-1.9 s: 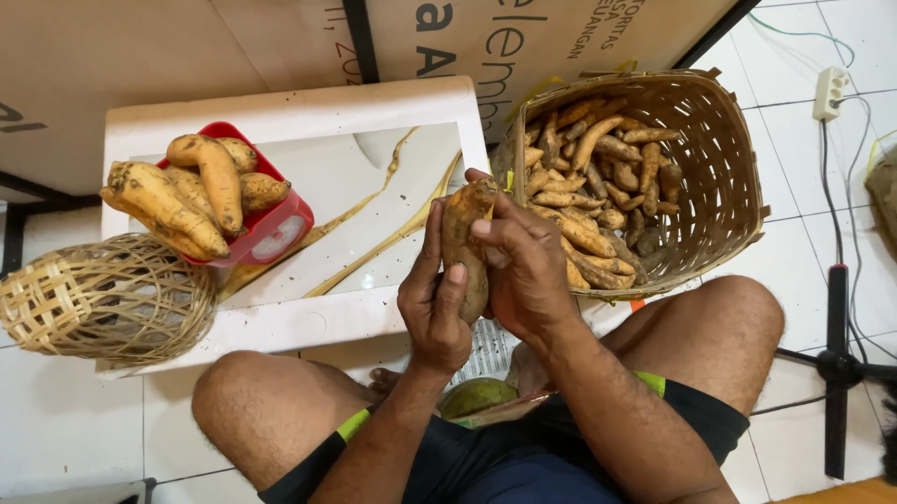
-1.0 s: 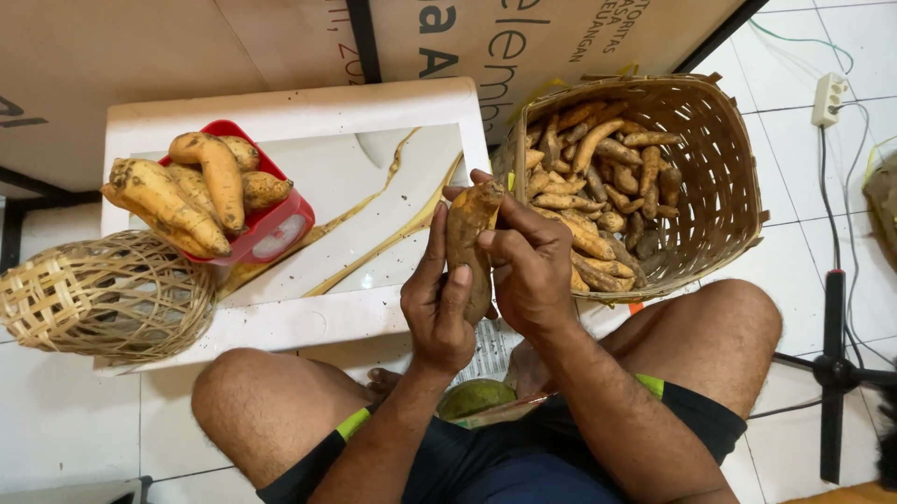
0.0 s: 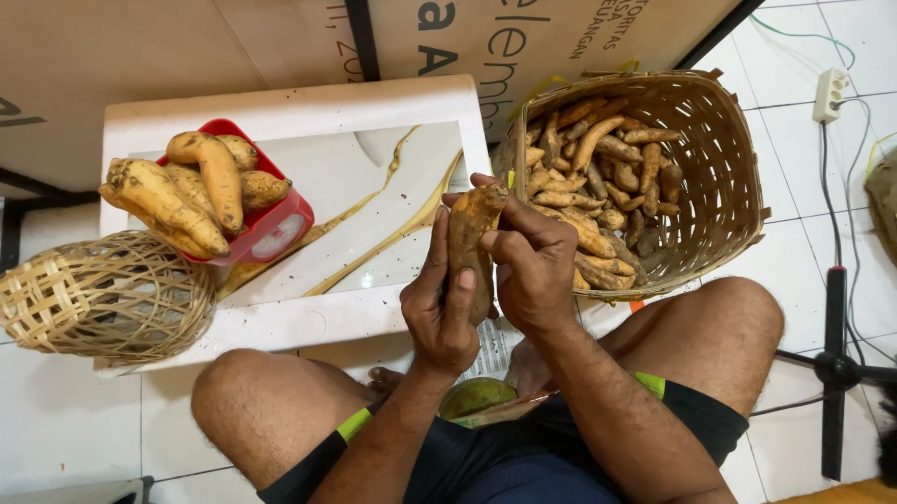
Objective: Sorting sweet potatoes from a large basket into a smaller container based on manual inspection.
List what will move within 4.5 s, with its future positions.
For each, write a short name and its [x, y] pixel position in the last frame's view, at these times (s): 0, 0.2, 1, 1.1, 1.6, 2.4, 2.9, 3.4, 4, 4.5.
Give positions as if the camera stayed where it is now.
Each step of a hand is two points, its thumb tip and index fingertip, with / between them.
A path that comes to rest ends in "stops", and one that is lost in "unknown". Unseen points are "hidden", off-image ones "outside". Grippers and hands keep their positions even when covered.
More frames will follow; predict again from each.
right hand: [486, 243]/[479, 181] [480, 233]/[475, 170] [500, 232]/[485, 185] [499, 227]/[486, 183] [502, 219]/[486, 178] [506, 215]/[489, 188] [501, 225]/[490, 184] [498, 227]/[485, 209] [493, 229]/[480, 179] [490, 228]/[481, 176]

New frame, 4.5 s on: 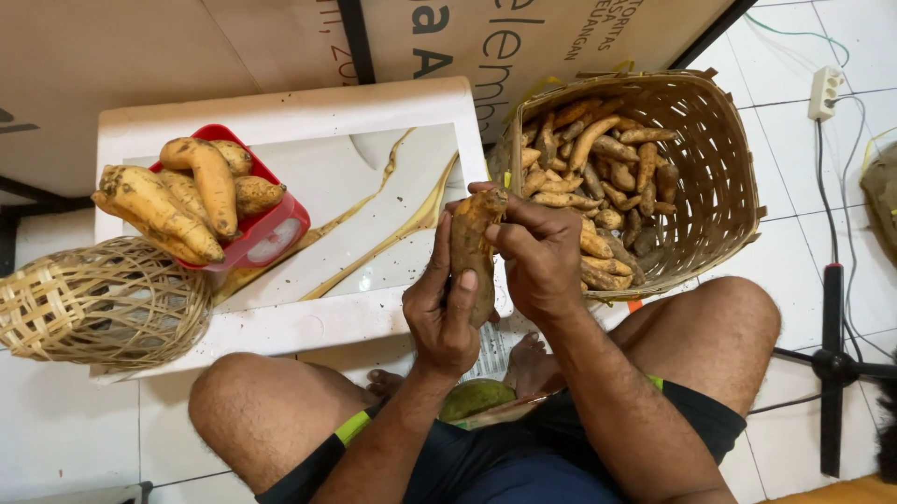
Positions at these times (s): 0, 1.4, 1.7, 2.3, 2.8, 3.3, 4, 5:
left hand: [469, 275]/[447, 216] [471, 273]/[448, 219] [470, 275]/[446, 218] [466, 273]/[442, 216] [470, 274]/[451, 216] [469, 275]/[448, 218] [473, 270]/[456, 209] [453, 261]/[488, 222]
right hand: [484, 229]/[475, 177] [496, 232]/[471, 206] [488, 235]/[472, 191] [499, 228]/[475, 190] [499, 228]/[485, 174] [520, 210]/[490, 182] [503, 230]/[504, 167] [473, 233]/[506, 174]

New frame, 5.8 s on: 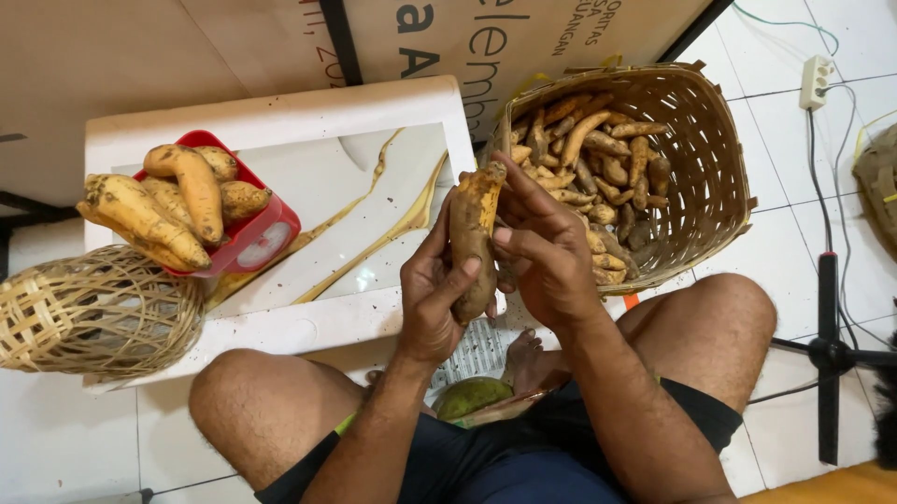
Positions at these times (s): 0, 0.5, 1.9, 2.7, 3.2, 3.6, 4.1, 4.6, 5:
soil-covered sweet potato: [472, 241] [472, 243] [472, 250] [470, 248] [472, 250] [456, 234] [461, 256] [449, 263] [453, 261]
left hand: [480, 266]/[463, 189] [480, 271]/[446, 196] [476, 272]/[446, 194] [478, 274]/[442, 200] [481, 280]/[445, 206] [452, 257]/[425, 200] [450, 271]/[426, 196] [427, 250]/[425, 208] [429, 254]/[425, 210]
right hand: [496, 238]/[500, 158] [491, 243]/[495, 179] [491, 228]/[496, 234] [495, 210]/[493, 232] [500, 219]/[494, 244] [467, 248]/[460, 207] [495, 250]/[456, 231] [473, 261]/[441, 253] [480, 255]/[446, 260]

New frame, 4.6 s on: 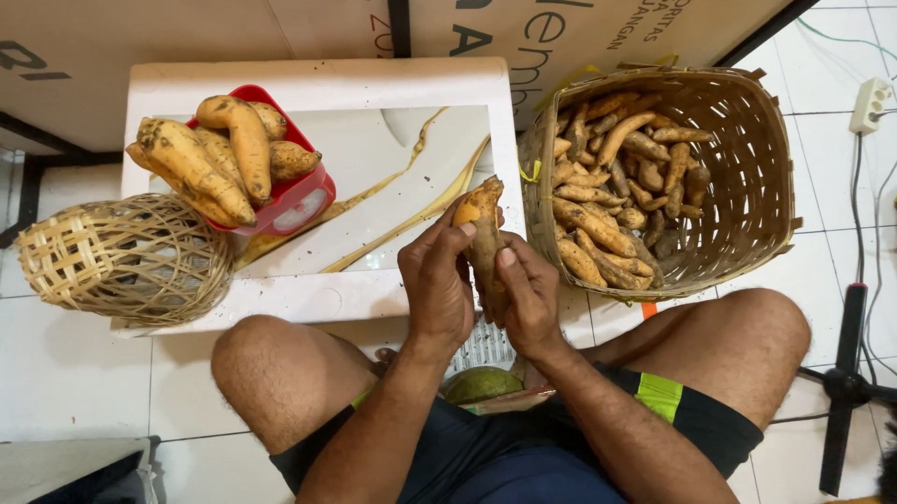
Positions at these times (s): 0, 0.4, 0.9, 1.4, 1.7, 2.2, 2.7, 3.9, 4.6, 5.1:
right hand: [509, 250]/[476, 240] [516, 246]/[479, 248] [514, 241]/[484, 259] [498, 253]/[469, 241] [493, 258]/[466, 246] [491, 253]/[465, 239] [507, 250]/[475, 238] [505, 249]/[473, 246] [498, 249]/[470, 237] [495, 252]/[471, 239]

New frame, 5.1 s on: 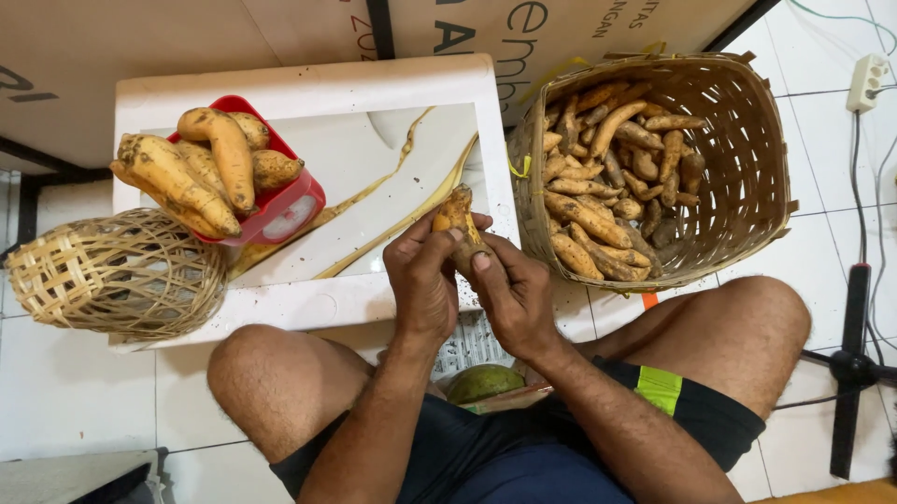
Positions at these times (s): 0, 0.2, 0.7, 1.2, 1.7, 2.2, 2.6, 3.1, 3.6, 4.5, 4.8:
left hand: [455, 240]/[460, 200] [459, 251]/[465, 196] [458, 246]/[467, 200] [448, 242]/[464, 201] [442, 233]/[460, 202] [423, 211]/[446, 194] [432, 210]/[439, 206] [469, 246]/[456, 190] [459, 241]/[453, 192] [446, 232]/[446, 192] [457, 242]/[451, 190]
right hand: [483, 254]/[459, 241] [497, 248]/[468, 237] [490, 253]/[464, 237] [483, 258]/[463, 244] [473, 260]/[459, 240] [475, 260]/[457, 240] [507, 246]/[479, 281] [492, 254]/[470, 237] [485, 256]/[468, 234] stops

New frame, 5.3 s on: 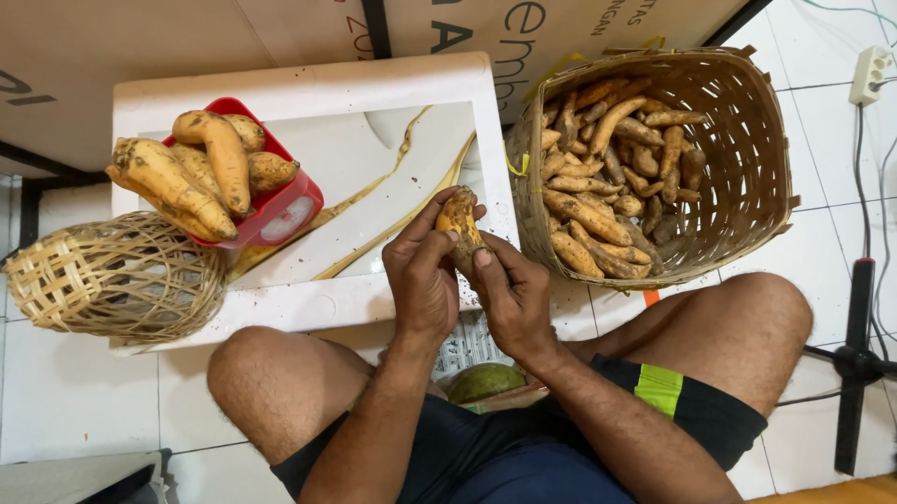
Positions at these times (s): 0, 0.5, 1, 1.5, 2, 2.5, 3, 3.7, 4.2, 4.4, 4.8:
left hand: [455, 244]/[453, 192] [457, 245]/[453, 193] [449, 238]/[451, 191] [443, 235]/[445, 193] [443, 231]/[443, 195] [442, 227]/[444, 194] [445, 238]/[447, 197] [444, 229]/[440, 191] [447, 238]/[445, 191] [445, 234]/[443, 193] [443, 229]/[445, 194]
right hand: [487, 254]/[468, 237] [485, 256]/[466, 237] [484, 253]/[467, 234] [473, 270]/[464, 238] [467, 272]/[467, 236] [466, 272]/[465, 239] [469, 276]/[467, 240] [458, 271]/[464, 234] stops

